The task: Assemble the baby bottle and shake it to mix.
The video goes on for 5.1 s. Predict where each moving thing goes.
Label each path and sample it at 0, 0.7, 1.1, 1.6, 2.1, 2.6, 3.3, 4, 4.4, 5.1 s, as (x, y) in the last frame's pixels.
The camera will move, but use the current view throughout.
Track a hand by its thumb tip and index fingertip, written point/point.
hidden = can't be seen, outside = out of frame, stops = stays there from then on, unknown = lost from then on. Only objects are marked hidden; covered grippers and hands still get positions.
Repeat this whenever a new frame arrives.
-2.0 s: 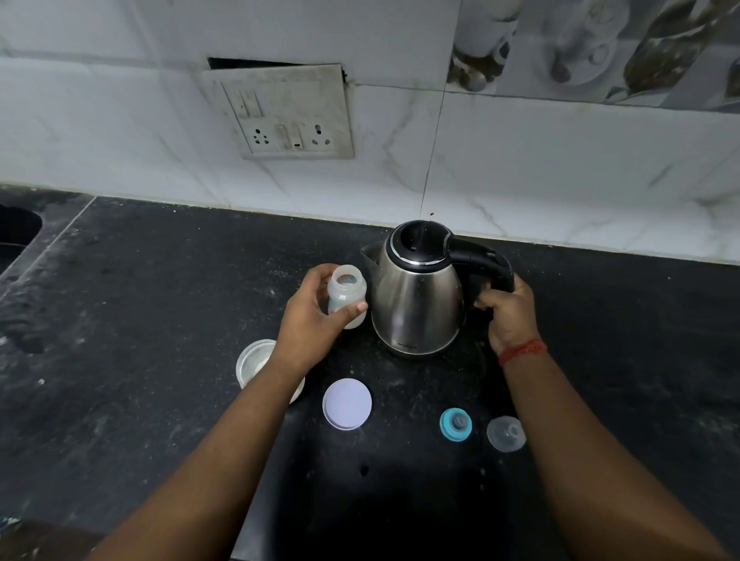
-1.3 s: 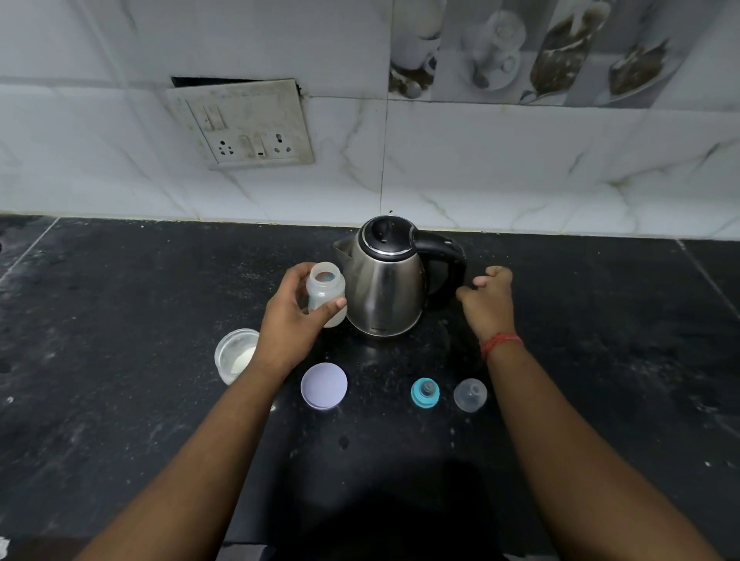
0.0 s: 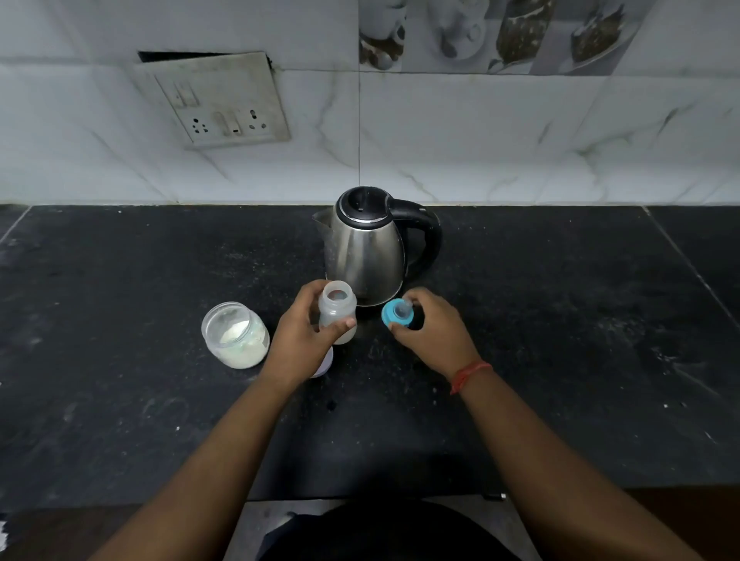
clear baby bottle: (338, 312) (340, 291) (342, 283) (345, 283) (348, 281) (348, 280) (351, 279) (351, 280) (352, 278) (359, 275)
blue bottle ring with nipple: (398, 313) (343, 264) (345, 256) (348, 256) (352, 255) (353, 254) (357, 254) (355, 256) (355, 252) (360, 241)
left hand: (352, 320)/(337, 287) (352, 298)/(339, 263) (354, 290)/(342, 256) (356, 289)/(343, 255) (361, 285)/(349, 252) (366, 284)/(352, 250) (367, 284)/(355, 249) (363, 284)/(353, 250) (364, 283)/(354, 250) (372, 281)/(364, 241)
right hand: (391, 327)/(400, 305) (342, 279)/(343, 244) (340, 273)/(351, 239) (345, 276)/(357, 223) (345, 277)/(355, 215) (357, 273)/(357, 211) (352, 278)/(360, 216) (347, 277)/(354, 221) (346, 271)/(354, 220) (356, 261)/(357, 208)

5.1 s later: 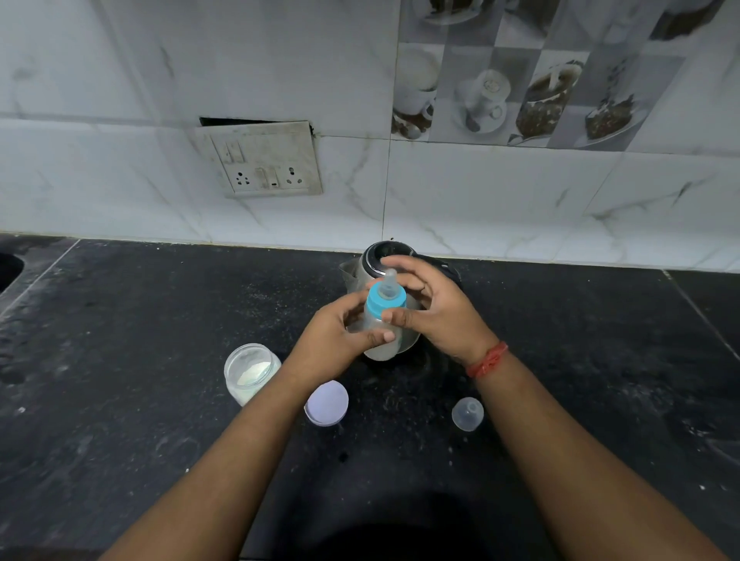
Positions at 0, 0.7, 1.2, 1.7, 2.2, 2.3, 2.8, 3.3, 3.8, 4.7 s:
clear baby bottle: (383, 329) (383, 324) (389, 336) (388, 333) (392, 387) (393, 398) (394, 423) (370, 395) (368, 386) (411, 405)
blue bottle ring with nipple: (386, 296) (388, 291) (396, 302) (397, 297) (400, 361) (402, 372) (404, 397) (382, 371) (380, 360) (424, 363)
clear bottle cap: (467, 414) (467, 414) (467, 414) (467, 414) (467, 414) (467, 414) (459, 402) (399, 361) (393, 349) (431, 347)
left hand: (396, 335)/(389, 295) (389, 330)/(386, 294) (393, 339)/(400, 300) (396, 332)/(388, 300) (404, 394)/(394, 355) (406, 407)/(396, 369) (407, 432)/(399, 391) (393, 402)/(377, 361) (393, 390)/(376, 350) (423, 407)/(415, 363)
right hand: (382, 315)/(385, 265) (378, 307)/(381, 272) (381, 324)/(364, 284) (363, 302)/(370, 290) (435, 363)/(448, 345) (445, 389)/(457, 368) (448, 403)/(464, 376) (390, 372)/(391, 332) (385, 363)/(389, 317) (404, 383)/(426, 316)

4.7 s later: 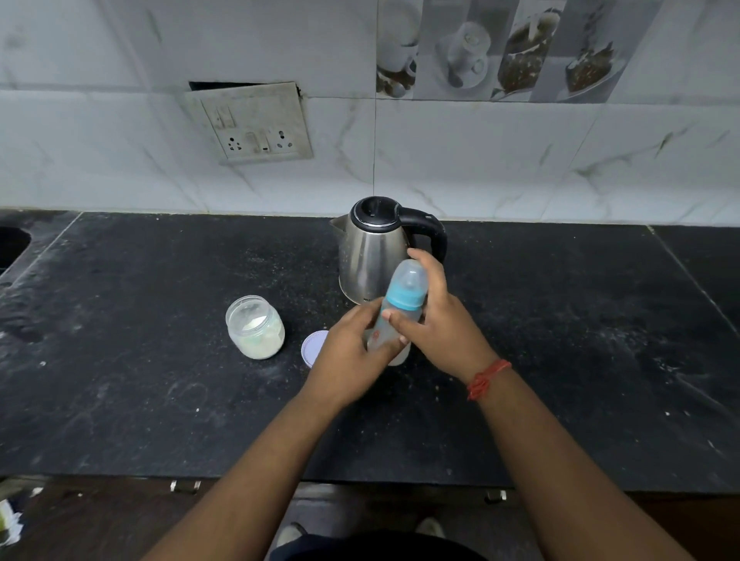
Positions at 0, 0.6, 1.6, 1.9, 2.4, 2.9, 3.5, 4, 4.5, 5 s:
clear baby bottle: (393, 333) (432, 355) (445, 363) (453, 348) (468, 331) (460, 334) (449, 353) (459, 334) stops
blue bottle ring with nipple: (405, 296) (452, 322) (476, 338) (487, 323) (508, 319) (499, 319) (474, 320) (500, 317) (502, 312) (499, 310)
clear bottle cap: (409, 279) (459, 306) (491, 329) (502, 315) (526, 315) (517, 315) (487, 305) (519, 311) (521, 305) (519, 303)
left hand: (404, 335)/(397, 298) (402, 412)/(378, 372) stops
right hand: (386, 314)/(406, 252) (432, 329)/(458, 286) (461, 339)/(492, 316) (469, 323)/(498, 299) (482, 316)/(512, 301) (470, 321)/(502, 299) (461, 322)/(489, 287) (477, 317)/(511, 295) (474, 315)/(508, 290) (474, 311)/(505, 287)

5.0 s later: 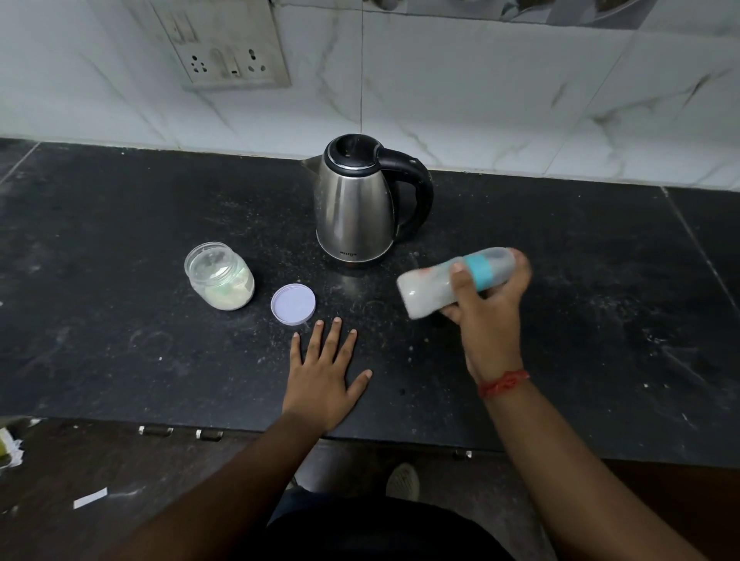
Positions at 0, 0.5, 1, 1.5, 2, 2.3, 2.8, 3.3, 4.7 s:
clear baby bottle: (430, 289) (427, 298) (418, 315) (418, 308) (417, 320) (429, 304) (438, 301) (439, 303) (423, 327)
blue bottle ring with nipple: (478, 271) (472, 274) (455, 282) (458, 279) (451, 287) (470, 279) (481, 277) (481, 277) (455, 294)
clear bottle cap: (498, 264) (492, 265) (472, 270) (475, 268) (467, 273) (490, 268) (499, 267) (499, 268) (469, 281)
right hand: (449, 270)/(488, 245) (450, 273)/(488, 248) (440, 282)/(477, 252) (444, 276)/(478, 251) (441, 283)/(476, 254) (454, 275)/(490, 253) (458, 275)/(497, 251) (459, 276)/(495, 251) (445, 292)/(475, 264)

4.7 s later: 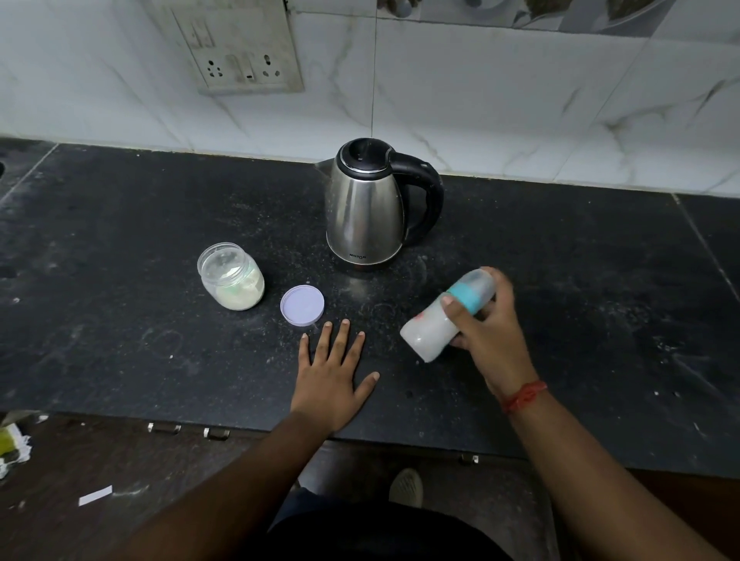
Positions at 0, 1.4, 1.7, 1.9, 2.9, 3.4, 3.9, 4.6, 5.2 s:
clear baby bottle: (432, 330) (434, 308) (422, 333) (453, 300) (443, 300) (439, 307) (434, 306) (439, 303) (425, 332)
blue bottle ring with nipple: (465, 297) (474, 283) (450, 297) (496, 284) (486, 283) (479, 287) (470, 280) (480, 285) (449, 298)
clear bottle cap: (479, 285) (492, 274) (463, 283) (515, 278) (503, 276) (497, 280) (486, 271) (497, 278) (460, 284)
right hand: (455, 295)/(485, 267) (453, 283)/(484, 258) (437, 300)/(465, 266) (472, 280)/(503, 262) (463, 278)/(495, 259) (457, 284)/(489, 264) (451, 282)/(482, 256) (453, 282)/(489, 260) (440, 296)/(467, 268)

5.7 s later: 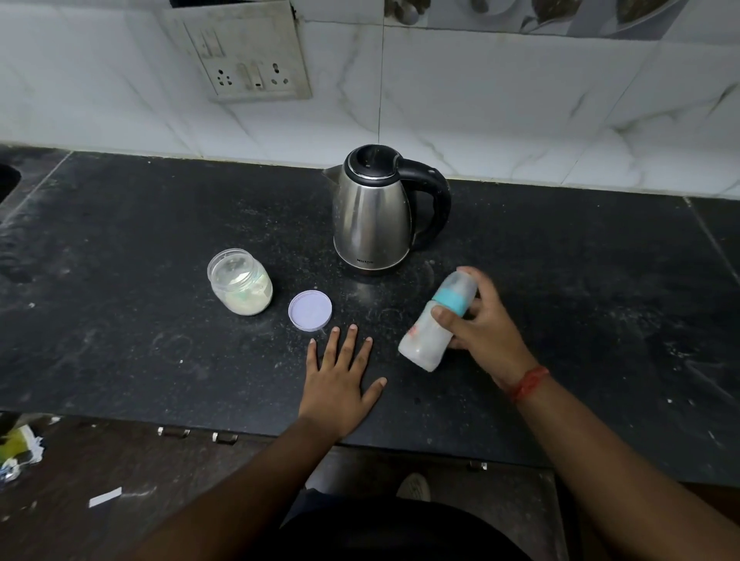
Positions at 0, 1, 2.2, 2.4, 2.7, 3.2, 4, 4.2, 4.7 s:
clear baby bottle: (429, 337) (425, 342) (422, 340) (437, 319) (423, 332) (432, 326) (408, 309) (407, 309) hidden
blue bottle ring with nipple: (451, 301) (447, 307) (450, 305) (475, 294) (454, 299) (462, 296) (415, 290) (413, 293) hidden
clear bottle cap: (459, 286) (457, 292) (464, 292) (491, 284) (469, 286) (476, 283) (417, 280) (416, 283) hidden
left hand: (381, 378)/(366, 336) (380, 378)/(366, 338) (380, 378)/(366, 337) (381, 378)/(366, 337) (380, 377)/(365, 338) (380, 378)/(366, 337) (381, 378)/(365, 341) (381, 377)/(366, 338) (335, 293)/(315, 251)
right hand: (442, 302)/(466, 267) (440, 309)/(465, 273) (440, 310)/(467, 276) (455, 298)/(486, 270) (438, 305)/(466, 271) (445, 301)/(473, 266) (395, 311)/(426, 259) (390, 311)/(427, 259) (359, 260)/(373, 218)

